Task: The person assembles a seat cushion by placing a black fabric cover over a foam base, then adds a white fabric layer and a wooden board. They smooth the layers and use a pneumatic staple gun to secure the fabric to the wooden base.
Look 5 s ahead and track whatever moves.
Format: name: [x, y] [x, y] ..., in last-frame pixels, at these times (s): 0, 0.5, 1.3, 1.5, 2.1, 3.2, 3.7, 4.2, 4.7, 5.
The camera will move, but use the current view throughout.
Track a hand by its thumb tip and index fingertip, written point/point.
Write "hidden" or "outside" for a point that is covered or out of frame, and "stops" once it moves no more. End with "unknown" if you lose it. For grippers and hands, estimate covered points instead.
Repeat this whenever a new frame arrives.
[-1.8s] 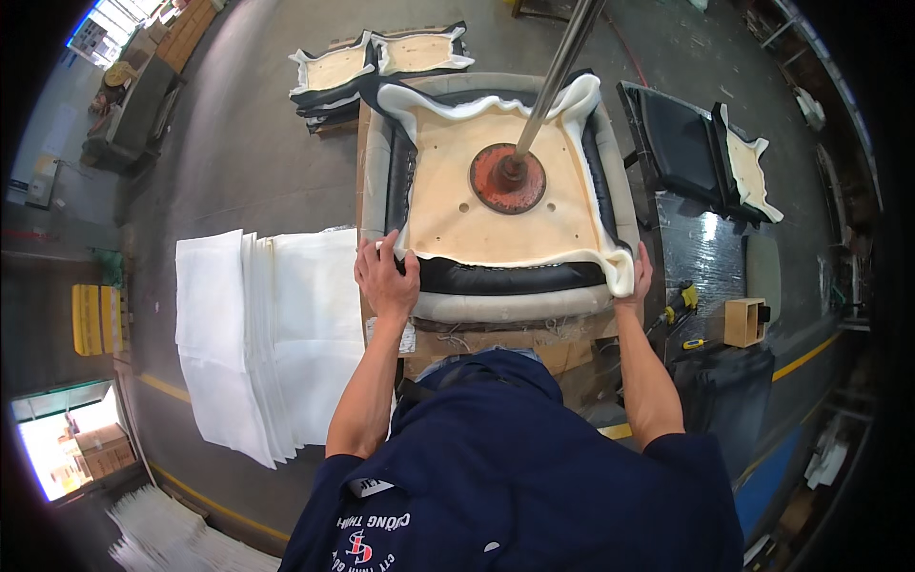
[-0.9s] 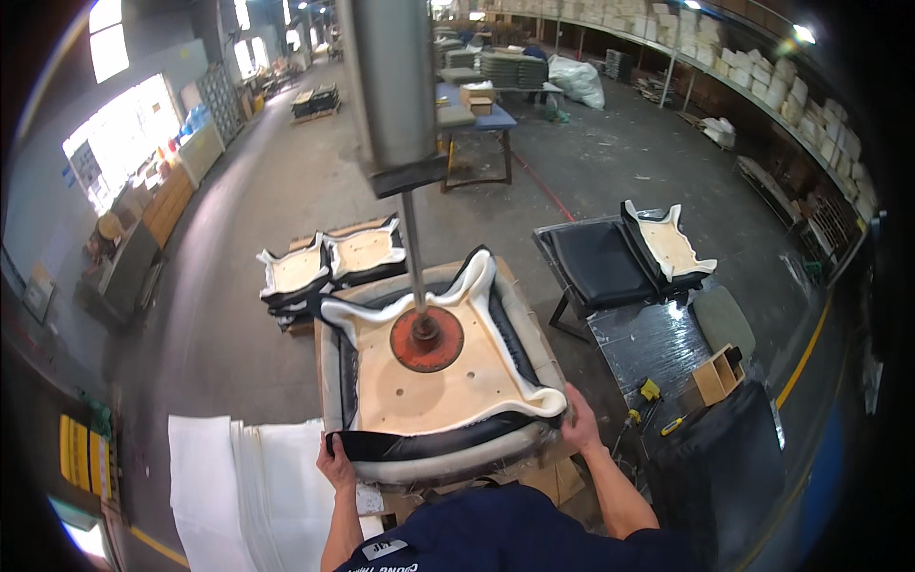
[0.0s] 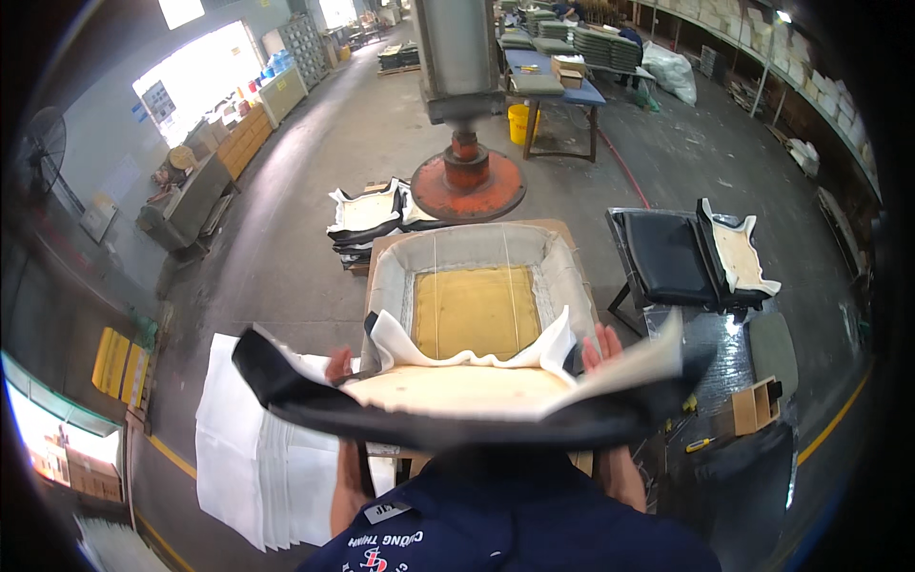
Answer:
black seat cushion with wooden base: [465, 393] [491, 413] [521, 402] [521, 400] [519, 401] [524, 390] [529, 385] [524, 387] stops
left hand: [319, 378]/[319, 364] [287, 437]/[278, 413] [414, 367]/[406, 367] [411, 367]/[407, 368] [411, 369]/[409, 371] [566, 303]/[552, 284] [549, 318]/[540, 291] [430, 339]/[409, 340] [431, 393]/[412, 372] [420, 429]/[406, 419]
right hand: [641, 348]/[608, 330] [730, 397]/[703, 366] [627, 382]/[623, 384] [627, 380]/[616, 384] [629, 377]/[618, 382] [610, 355]/[630, 342] [616, 353]/[631, 336] [621, 350]/[630, 337] [629, 422]/[629, 412] [635, 433]/[619, 431]

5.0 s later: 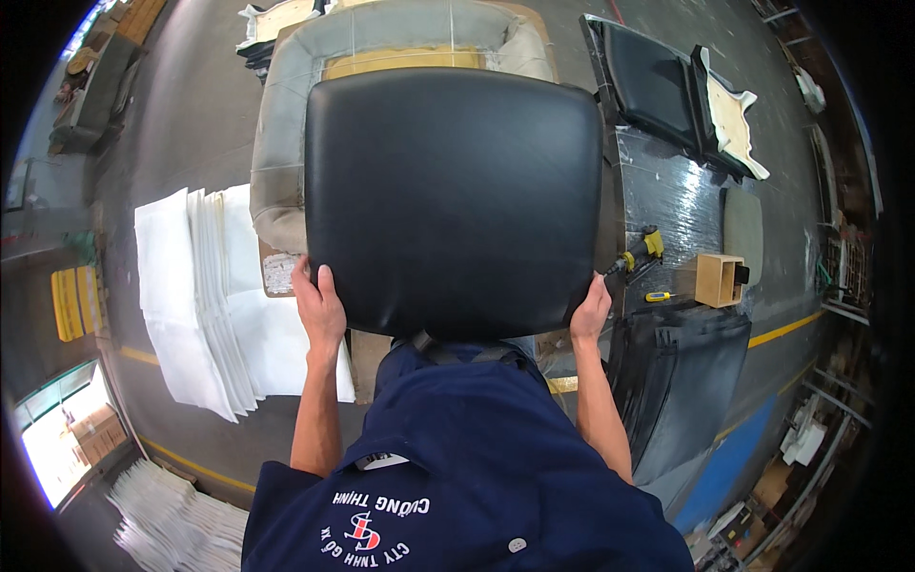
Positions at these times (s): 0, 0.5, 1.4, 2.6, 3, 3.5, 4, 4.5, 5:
black seat cushion with wooden base: [453, 200] [461, 200] [475, 194] [732, 498] [669, 403] [711, 352] [724, 320] [727, 201] [718, 80]
left hand: [324, 266]/[308, 254] [306, 264]/[327, 271] [323, 149]/[308, 145] [793, 318]/[787, 303] [620, 233]/[621, 259] [590, 233]/[604, 241] [622, 217]/[633, 235] [663, 171]/[660, 153] [639, 82]/[628, 72]
right hand: [602, 276]/[581, 267] [602, 252]/[585, 257] [598, 230]/[587, 226] unknown

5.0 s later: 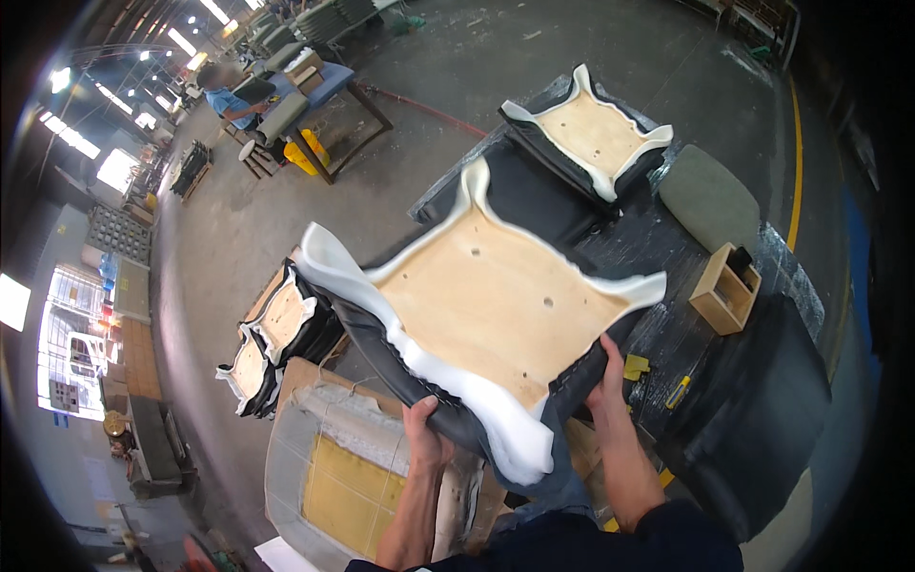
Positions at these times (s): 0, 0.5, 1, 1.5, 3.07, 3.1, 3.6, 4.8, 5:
black seat cushion with wooden base: [479, 312] [509, 201] [491, 199] [499, 192] [506, 200] stops
left hand: [432, 403]/[428, 372] [452, 400]/[449, 375] [465, 427]/[465, 415] [464, 420]/[462, 411] [503, 478]/[501, 472] [506, 480]/[505, 474] [485, 511]/[480, 495] [451, 529]/[438, 519] [457, 532]/[443, 521]
right hand: [604, 334]/[581, 327] [573, 231]/[592, 239] [529, 246]/[549, 251] [504, 263]/[494, 272] [565, 433]/[563, 432] [570, 435]/[567, 433] [625, 499]/[622, 493] [709, 444]/[727, 428] [712, 431]/[725, 415]

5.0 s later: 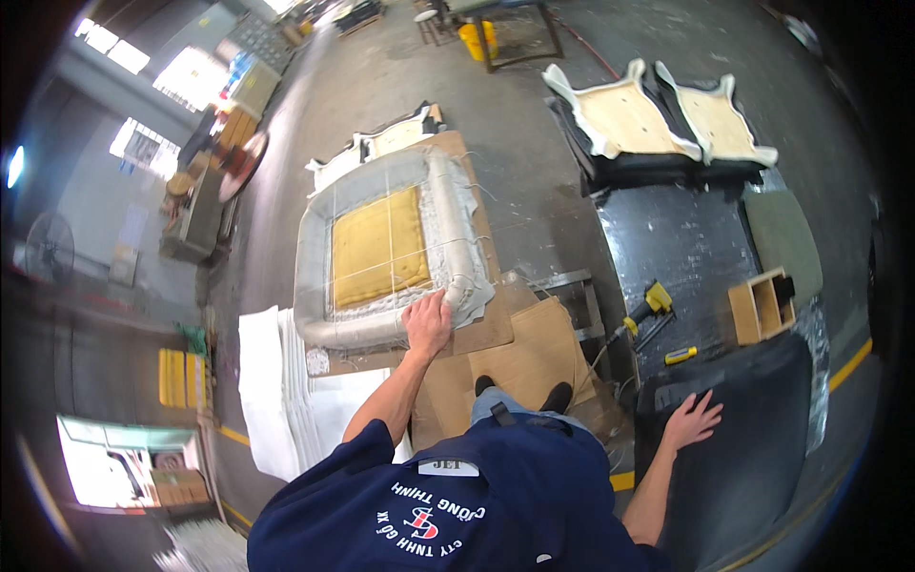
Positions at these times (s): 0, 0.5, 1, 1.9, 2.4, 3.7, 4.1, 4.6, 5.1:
black leather cover sheet: [732, 443] [749, 410] [751, 401] [784, 392] [711, 385] [586, 416] [516, 392] [422, 405] [392, 265]
left hand: [446, 306]/[441, 292] [460, 301]/[452, 288] [462, 292]/[457, 278] [388, 324]/[382, 319] [384, 331]/[376, 319] [376, 385]/[389, 374] [315, 388]/[319, 372] [259, 417]/[259, 407] [231, 229]/[238, 223]
right hand: [694, 397]/[712, 393] [706, 395]/[714, 387] [741, 399]/[745, 393] unknown

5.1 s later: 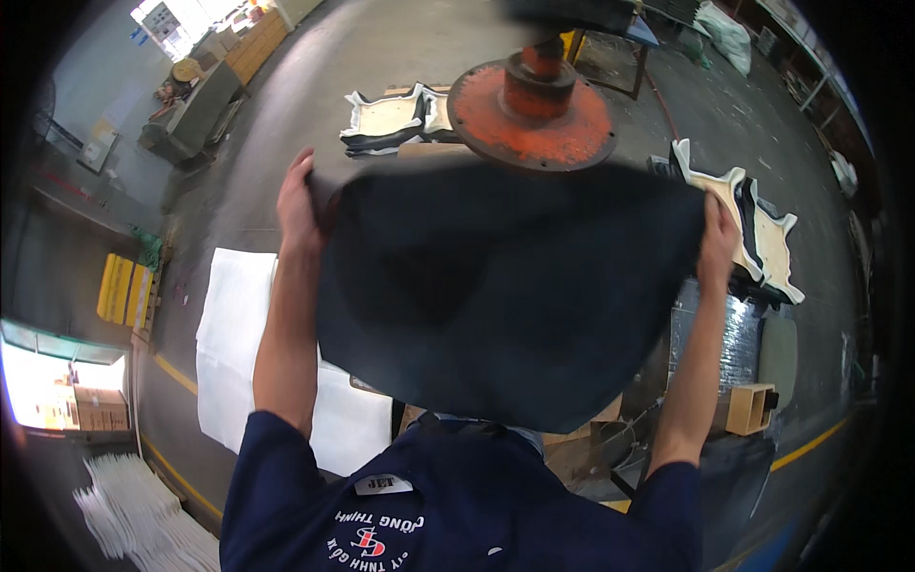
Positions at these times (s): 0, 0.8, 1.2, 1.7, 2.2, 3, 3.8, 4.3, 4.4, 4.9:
black leather cover sheet: [500, 286] [477, 274] [466, 275] [451, 49] [479, 220] [478, 266] [490, 277] [487, 272] stops
left hand: [306, 161]/[311, 153] [362, 304]/[381, 311] [348, 322]/[353, 329] [278, 36]/[293, 39] [345, 203]/[345, 212] [344, 294]/[345, 302] [354, 267]/[359, 279] stops
right hand: [709, 200]/[706, 189] [565, 408]/[555, 414] [569, 394]/[565, 399] [703, 85]/[686, 82] [657, 261]/[644, 261] [633, 355]/[632, 355] [628, 308]/[625, 307] [633, 314]/[628, 310] stops

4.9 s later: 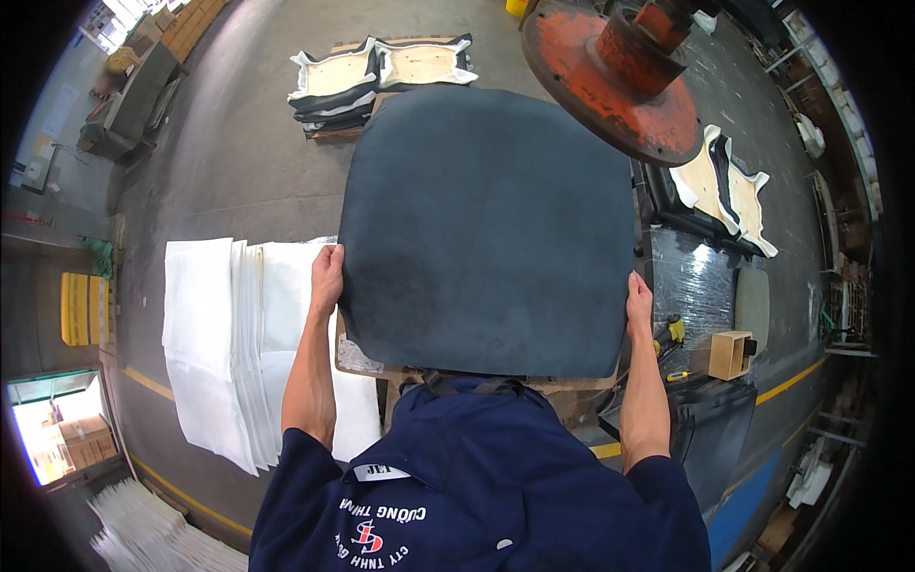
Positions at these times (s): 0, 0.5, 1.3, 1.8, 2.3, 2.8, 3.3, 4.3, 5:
left hand: [338, 245]/[347, 253] [338, 249]/[347, 255] [408, 310]/[407, 271] [454, 363]/[461, 312] unknown
right hand: [632, 273]/[623, 268] [632, 275]/[624, 270] [610, 308]/[629, 281] [541, 356]/[552, 318] [537, 370]/[547, 324] [604, 297]/[628, 274] [617, 289]/[635, 278] [552, 335]/[562, 305] [551, 337]/[562, 305]

